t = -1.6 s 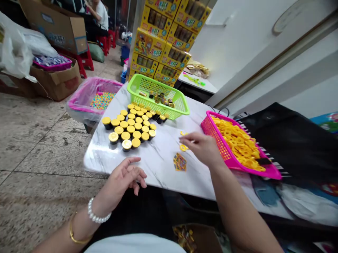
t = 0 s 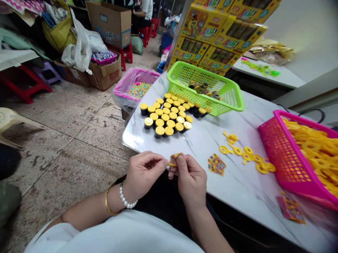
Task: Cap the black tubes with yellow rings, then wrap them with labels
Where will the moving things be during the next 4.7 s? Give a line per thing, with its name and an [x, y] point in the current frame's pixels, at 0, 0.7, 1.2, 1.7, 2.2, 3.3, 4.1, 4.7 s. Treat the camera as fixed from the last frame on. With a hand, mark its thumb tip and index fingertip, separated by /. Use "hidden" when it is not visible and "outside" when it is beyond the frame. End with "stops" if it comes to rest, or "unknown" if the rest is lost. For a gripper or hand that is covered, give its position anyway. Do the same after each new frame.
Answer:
black tube with yellow cap: [186, 127] [186, 127] [186, 127] [194, 155] [188, 156] [197, 156] [173, 158] [172, 156]
colorful sleeve label: [174, 162] [168, 156] [166, 156] [169, 152] [173, 153] [169, 152] [162, 154] [169, 154]
left hand: [167, 161]/[166, 166] [167, 158]/[166, 158] [167, 152]/[163, 153] [171, 148]/[163, 149] [173, 149]/[167, 154] [169, 146]/[162, 150] [174, 162]/[171, 150] [179, 158]/[174, 156]
right hand: [178, 155]/[173, 164] [165, 160]/[165, 165] [186, 130]/[190, 131] [199, 155]/[194, 147] [188, 158]/[192, 152] [198, 156]/[199, 153] [174, 167]/[180, 155] [177, 165]/[180, 156]

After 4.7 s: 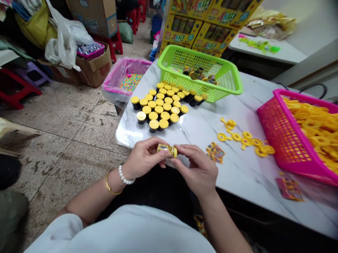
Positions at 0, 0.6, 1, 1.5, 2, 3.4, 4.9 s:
black tube with yellow cap: [168, 151] [190, 140] [222, 118] [211, 120] hidden hidden hidden
colorful sleeve label: [165, 150] [185, 139] [215, 121] [206, 124] hidden hidden hidden
colorful sleeve label: hidden hidden hidden hidden hidden [222, 121] [194, 139]
left hand: [174, 154]/[170, 150] [204, 139]/[194, 138] [227, 110]/[213, 122] [213, 114]/[211, 130] [227, 130]/[216, 136] [216, 119]/[203, 126] [191, 137]/[189, 142]
right hand: [174, 160]/[176, 150] [193, 150]/[193, 139] [223, 130]/[217, 118] [217, 128]/[217, 123] [232, 127]/[228, 127] [230, 114]/[220, 130] [197, 136]/[198, 147]

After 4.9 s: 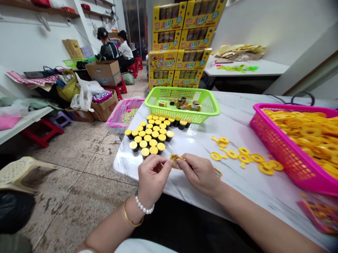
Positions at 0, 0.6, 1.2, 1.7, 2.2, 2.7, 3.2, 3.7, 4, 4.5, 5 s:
black tube with yellow cap: [170, 136] [169, 136] [184, 135] [180, 139] [182, 142] [171, 157] [169, 154] [166, 154] [167, 153] [168, 154] [171, 159]
colorful sleeve label: [176, 162] [168, 164] [171, 139] [168, 140] [170, 143] [163, 153] [161, 152] [163, 152] [163, 152] [164, 153] [167, 157]
left hand: [171, 160]/[171, 165] [170, 161]/[165, 168] [170, 138]/[165, 139] [167, 137]/[164, 140] [165, 141]/[164, 144] [173, 151]/[173, 149] [168, 154]/[166, 147] [164, 150]/[167, 143] [167, 152]/[164, 150] [170, 156]/[167, 149] [165, 145]/[171, 155]
right hand: [178, 159]/[183, 170] [170, 141]/[177, 139] [187, 134]/[183, 130] [181, 137]/[180, 134] [184, 144]/[183, 136] [176, 159]/[169, 148] [175, 156]/[169, 148] [174, 156]/[168, 149] [170, 159]/[170, 151] [171, 157]/[173, 152] [176, 160]/[171, 151]

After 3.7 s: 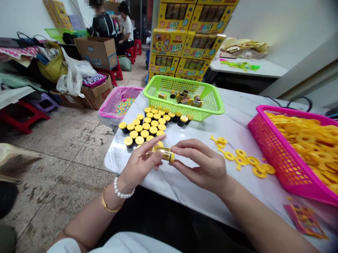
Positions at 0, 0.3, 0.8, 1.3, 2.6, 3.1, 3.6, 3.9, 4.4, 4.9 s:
black tube with yellow cap: [165, 155] [166, 154] [168, 155] [170, 162] hidden hidden hidden hidden hidden hidden
colorful sleeve label: [163, 153] [163, 153] [164, 154] [168, 160] hidden hidden hidden hidden hidden hidden
colorful sleeve label: hidden hidden hidden hidden [176, 166] [167, 177] [160, 181] [158, 181] [152, 178] [143, 172]
left hand: [165, 152]/[167, 142] [168, 155]/[164, 150] [171, 159]/[168, 150] [167, 146]/[170, 156] [176, 171]/[173, 168] [152, 175]/[154, 176] [150, 176]/[152, 175] [148, 179]/[150, 180] [149, 182]/[147, 181] [146, 174]/[141, 174]
right hand: [175, 159]/[171, 152] [170, 162]/[172, 153] [172, 159]/[174, 155] [178, 165]/[173, 154] [183, 170]/[185, 170] [167, 169]/[168, 184] [165, 175]/[165, 189] [164, 176]/[164, 190] [157, 179]/[155, 189] [161, 152]/[164, 150]

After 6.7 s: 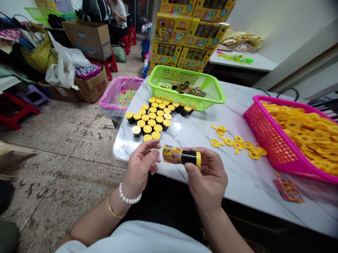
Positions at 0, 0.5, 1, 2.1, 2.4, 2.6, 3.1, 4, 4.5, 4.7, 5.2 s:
black tube with yellow cap: [190, 158] [177, 165] [174, 160] [170, 165] [170, 167] [174, 163] [171, 165] [176, 160] [175, 162] [178, 160] [186, 171]
colorful sleeve label: [172, 155] [167, 162] [170, 159] [171, 165] [170, 166] [175, 162] [171, 162] [174, 156] [172, 158] [174, 156] [178, 168]
left hand: [163, 150]/[162, 145] [177, 166]/[174, 161] [180, 159]/[174, 158] [177, 151]/[176, 162] [180, 150]/[177, 162] [179, 153]/[175, 164] [180, 154]/[174, 169] [184, 153]/[175, 160] [181, 156]/[172, 158] [185, 154]/[174, 158] [188, 165]/[185, 165]
right hand: [182, 161]/[189, 152] [180, 170]/[183, 153] [177, 168]/[179, 159] [178, 168]/[178, 163] [178, 168]/[177, 164] [180, 167]/[183, 165] [179, 168]/[179, 166] [176, 167]/[185, 160] [178, 168]/[178, 161] [178, 168]/[181, 160] [180, 175]/[187, 168]

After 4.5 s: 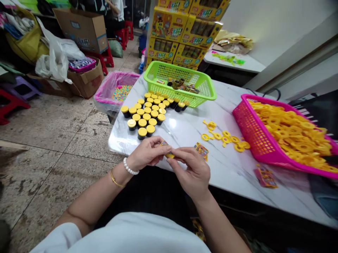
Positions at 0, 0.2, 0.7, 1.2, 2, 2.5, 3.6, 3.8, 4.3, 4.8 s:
black tube with yellow cap: [167, 151] [169, 149] [173, 157] [169, 164] hidden hidden hidden hidden hidden hidden
black tube with yellow cap: [125, 111] [125, 111] [125, 111] [125, 111] [125, 111] hidden [176, 144] stops
colorful sleeve label: [165, 148] [167, 147] [170, 156] [169, 163] hidden hidden hidden hidden hidden hidden
colorful sleeve label: hidden hidden hidden hidden hidden [199, 151] [172, 164] [169, 165] [165, 158] [162, 157]
small bunch of colorful labels: hidden hidden hidden hidden hidden [201, 153] [175, 170] [172, 167] [185, 153] [187, 155]
left hand: [173, 145]/[166, 149] [177, 144]/[167, 149] [179, 153]/[177, 154] [174, 150]/[164, 159] [123, 111]/[119, 102] unknown
right hand: [171, 158]/[171, 151] [171, 157]/[174, 149] [172, 162]/[178, 156] [175, 166]/[177, 165] [198, 86]/[203, 66] [207, 151]/[205, 149] [174, 161]/[174, 177] [170, 162]/[174, 180] [181, 154]/[184, 147] [165, 154]/[167, 166]

